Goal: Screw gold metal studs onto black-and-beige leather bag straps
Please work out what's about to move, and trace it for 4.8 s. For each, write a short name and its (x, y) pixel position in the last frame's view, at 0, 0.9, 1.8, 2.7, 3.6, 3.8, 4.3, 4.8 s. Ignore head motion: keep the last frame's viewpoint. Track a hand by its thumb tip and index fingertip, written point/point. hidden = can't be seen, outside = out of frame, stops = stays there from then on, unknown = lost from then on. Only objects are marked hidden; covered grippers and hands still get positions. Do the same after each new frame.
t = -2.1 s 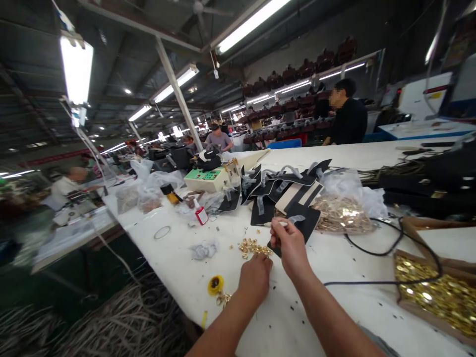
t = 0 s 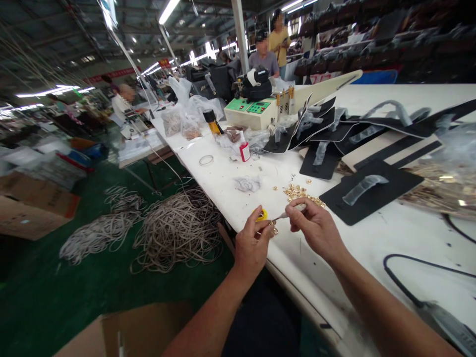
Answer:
small pointed awl: (290, 212) (294, 211) (342, 185) (352, 186) (346, 189) (321, 194) (269, 213) (269, 216)
gold metal stud: hidden hidden hidden hidden (329, 238) (321, 238) (314, 271) (253, 232)
left hand: (274, 225)/(261, 208) (279, 226)/(264, 209) (282, 233)/(277, 216) (318, 212)/(317, 201) (330, 237)/(329, 233) (320, 240)/(322, 238) (318, 279)/(315, 263) (253, 235)/(255, 229)
right hand: (287, 208)/(287, 213) (291, 206)/(290, 213) (329, 183)/(321, 193) (368, 178)/(358, 188) (359, 179)/(349, 188) (318, 191)/(313, 191) (264, 214)/(267, 211) (263, 217)/(263, 215)

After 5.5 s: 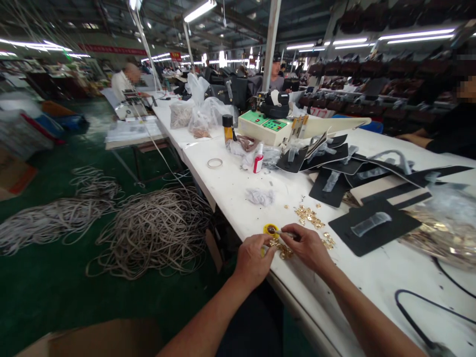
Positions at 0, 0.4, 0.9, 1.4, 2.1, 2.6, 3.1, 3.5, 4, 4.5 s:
small pointed awl: (286, 235) (301, 231) (355, 267) (358, 270) (351, 270) (399, 264) (429, 267) (426, 266) (413, 267) (377, 265)
gold metal stud: (273, 243) (279, 244) (321, 268) (323, 267) (324, 274) hidden hidden hidden hidden hidden
gold metal stud: hidden hidden hidden hidden hidden hidden hidden hidden (344, 263) (351, 271)
left hand: (273, 249)/(274, 240) (282, 247)/(278, 245) (328, 276)/(318, 263) (332, 274)/(322, 264) (329, 279)/(322, 270) (307, 267)/(308, 263) (333, 258)/(330, 250) (334, 249)/(332, 246) (349, 266)/(340, 259) (366, 278)/(344, 266)
right hand: (281, 233)/(281, 233) (307, 231)/(304, 230) (352, 267)/(347, 258) (355, 267)/(350, 267) (348, 266)/(343, 270) (401, 258)/(395, 263) (432, 258)/(416, 262) (431, 259)/(416, 262) (417, 258)/(403, 262) (387, 258)/(372, 262)

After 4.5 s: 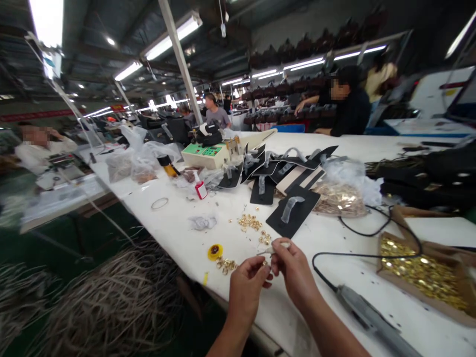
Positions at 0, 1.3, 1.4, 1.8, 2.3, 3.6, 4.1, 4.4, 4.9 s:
small pointed awl: (275, 249) (280, 255) (279, 254) (278, 255) (274, 257) (269, 267) (276, 245) (252, 241) (219, 226)
gold metal stud: (266, 262) (258, 266) (257, 267) (258, 266) (256, 268) (250, 277) (271, 295) hidden hidden
left hand: (272, 263)/(266, 259) (262, 270)/(257, 263) (262, 271)/(258, 264) (260, 271)/(258, 265) (255, 272)/(257, 269) (250, 282)/(250, 282) (269, 299)/(271, 294) (277, 311)/(278, 302) (283, 333)/(286, 319)
right hand: (276, 241)/(276, 247) (275, 249)/(277, 254) (274, 250)/(276, 255) (273, 251)/(274, 256) (270, 250)/(270, 258) (262, 271)/(263, 269) (273, 249)/(275, 243) (243, 244)/(246, 241) (215, 228)/(218, 227)

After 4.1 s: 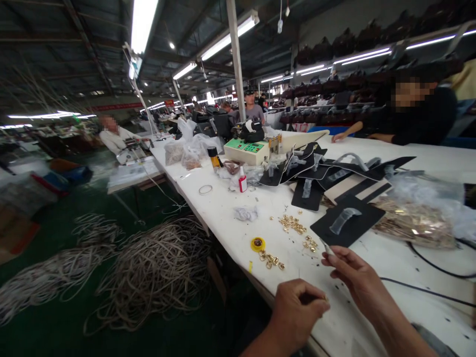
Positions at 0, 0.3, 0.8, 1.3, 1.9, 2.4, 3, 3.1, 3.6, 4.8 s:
small pointed awl: (329, 252) (302, 242) (261, 220) stops
black-and-beige leather bag flap with handle: (347, 220) (347, 220) (347, 220) (347, 220) (347, 220) (347, 220) (347, 220) (345, 216) (334, 219) outside
gold metal stud: (326, 300) hidden hidden hidden hidden (372, 287) (387, 273) (379, 276) (384, 274) outside
left hand: (325, 304)/(326, 300) (333, 318)/(333, 310) (340, 343)/(341, 330) (336, 323)/(335, 322) outside/(376, 348) (376, 287)/(366, 285) (362, 219)/(350, 220) (359, 207)/(349, 206) (359, 198)/(351, 203) outside
right hand: (330, 255)/(328, 249) (295, 242)/(295, 240) (258, 220)/(260, 220) (393, 333)/(385, 337) outside (373, 293)/(357, 284) (392, 273)/(376, 277) (383, 276)/(373, 281) (383, 275)/(377, 278) outside

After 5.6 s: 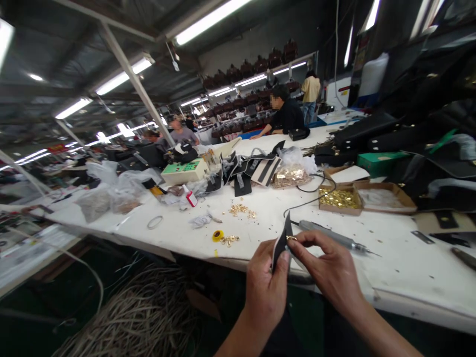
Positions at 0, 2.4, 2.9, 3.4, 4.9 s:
black-and-beige leather bag flap with handle: (282, 246) (286, 254) (287, 269) (289, 288) (294, 292)
left hand: (285, 252)/(290, 239) (279, 239)/(278, 238) (280, 247)/(281, 242) (283, 249)/(282, 243) (284, 250)/(283, 243)

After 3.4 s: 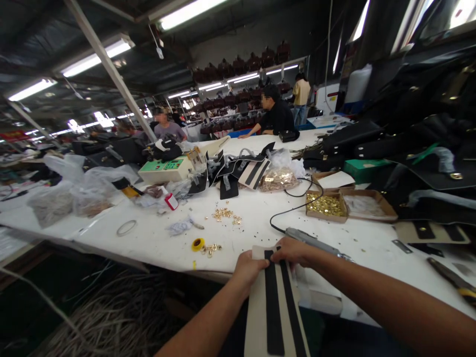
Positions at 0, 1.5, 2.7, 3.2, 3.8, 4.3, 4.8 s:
black-and-beige leather bag flap with handle: (274, 305) (275, 305) (272, 292) (272, 294) stops
right hand: (274, 261)/(274, 260) (274, 259)/(277, 247) (326, 208)/(325, 202) (321, 205)/(324, 204) (351, 235)/(348, 236) (362, 236)/(358, 236) (363, 235)/(360, 236)

